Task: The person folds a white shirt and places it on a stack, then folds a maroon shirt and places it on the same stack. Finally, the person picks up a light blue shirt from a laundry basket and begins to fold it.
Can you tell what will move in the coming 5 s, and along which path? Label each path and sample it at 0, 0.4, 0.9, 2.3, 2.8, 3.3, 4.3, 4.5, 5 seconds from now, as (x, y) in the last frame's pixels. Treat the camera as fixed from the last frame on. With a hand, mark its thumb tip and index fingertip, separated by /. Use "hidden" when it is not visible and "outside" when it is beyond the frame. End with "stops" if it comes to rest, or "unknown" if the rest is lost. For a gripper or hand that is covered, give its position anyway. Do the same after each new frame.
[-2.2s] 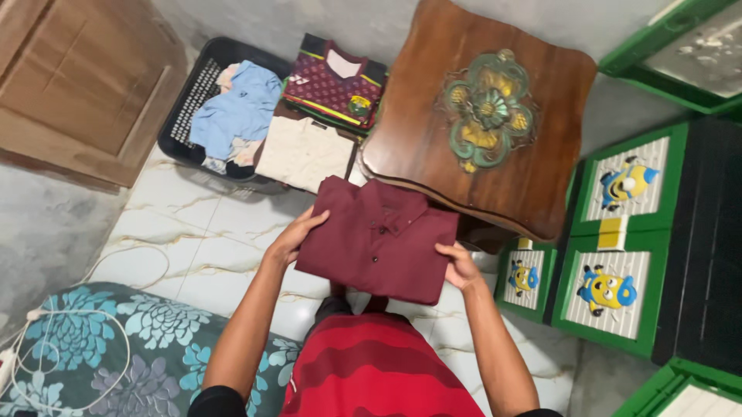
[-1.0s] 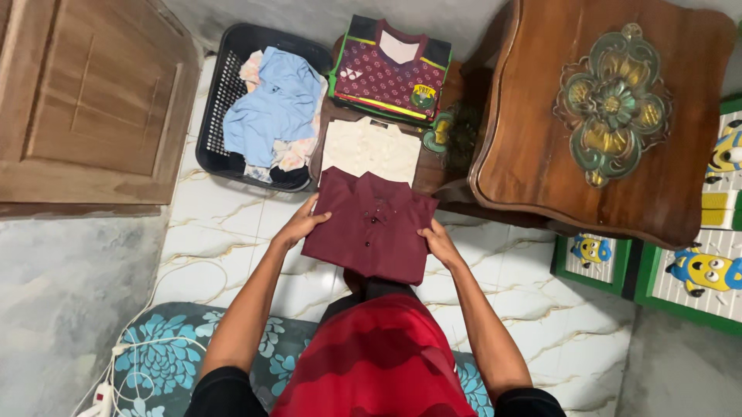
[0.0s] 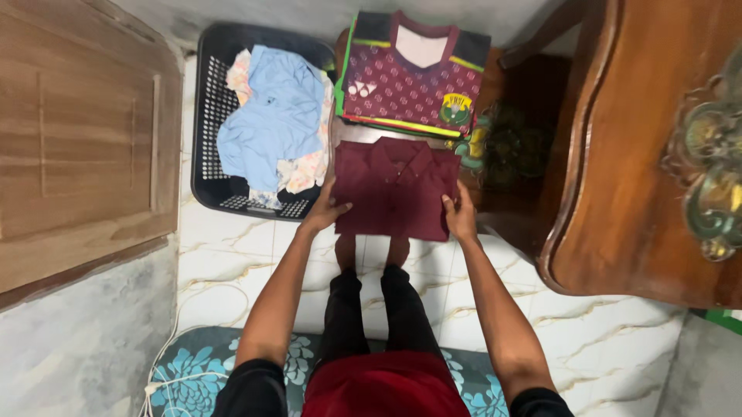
folded maroon shirt: (394, 191) (395, 181) (398, 183) (388, 177) stops
left hand: (350, 204)/(337, 171) (349, 209)/(340, 204) (349, 219)/(340, 214) (376, 217)/(372, 172) (360, 230)/(351, 205) (298, 248)/(292, 234) (241, 188)/(237, 177) (244, 184)/(242, 175) (240, 178)/(241, 173)
right hand: (444, 197)/(456, 181) (440, 218)/(451, 209) (442, 226)/(450, 227) (418, 210)/(427, 171) (410, 222)/(417, 202) (316, 250)/(322, 239) (267, 194)/(269, 176) (270, 179)/(273, 157) (275, 159)/(282, 146)

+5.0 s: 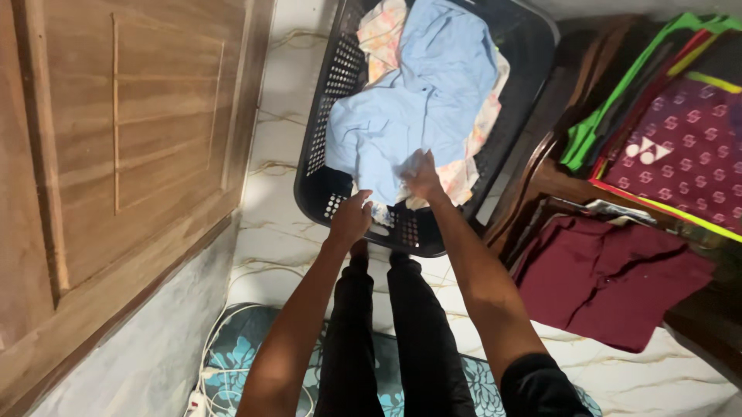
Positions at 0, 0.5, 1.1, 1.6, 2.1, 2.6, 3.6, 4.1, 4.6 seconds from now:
light blue button-up shirt: (412, 104) (415, 128) (407, 238) (504, 384) outside outside outside outside outside
left hand: (370, 205)/(369, 194) (395, 186)/(371, 174) (456, 335)/(449, 299) outside outside outside outside outside outside
right hand: (402, 173)/(411, 156) (400, 214)/(398, 201) (425, 263)/(440, 236) outside outside outside outside outside outside

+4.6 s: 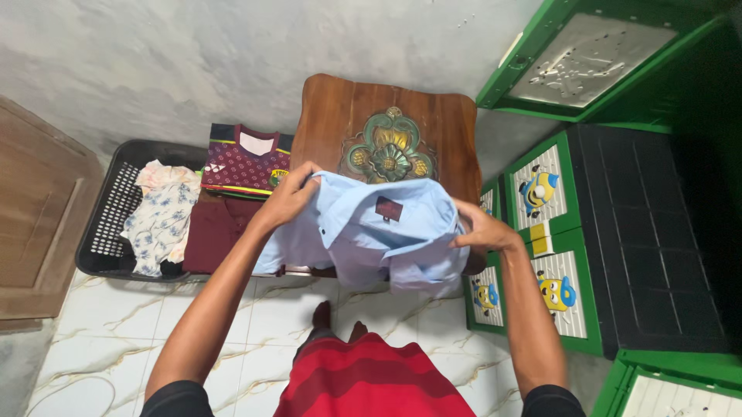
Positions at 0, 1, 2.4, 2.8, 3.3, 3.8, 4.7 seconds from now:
light blue button-up shirt: (369, 232) (364, 215) (406, 225) (384, 231) (410, 227) (396, 184) (385, 185)
left hand: (320, 182)/(322, 178) (321, 135)/(322, 142) (301, 223)/(302, 199) (288, 210)/(279, 181) (300, 201)/(295, 196) (313, 92)/(308, 81) (291, 198)/(282, 202)
right hand: (451, 242)/(432, 205) (440, 174)/(441, 168) (508, 208)/(507, 210) (484, 243)/(484, 236) (526, 226)/(530, 225) (507, 115)/(509, 113) (473, 204)/(483, 212)

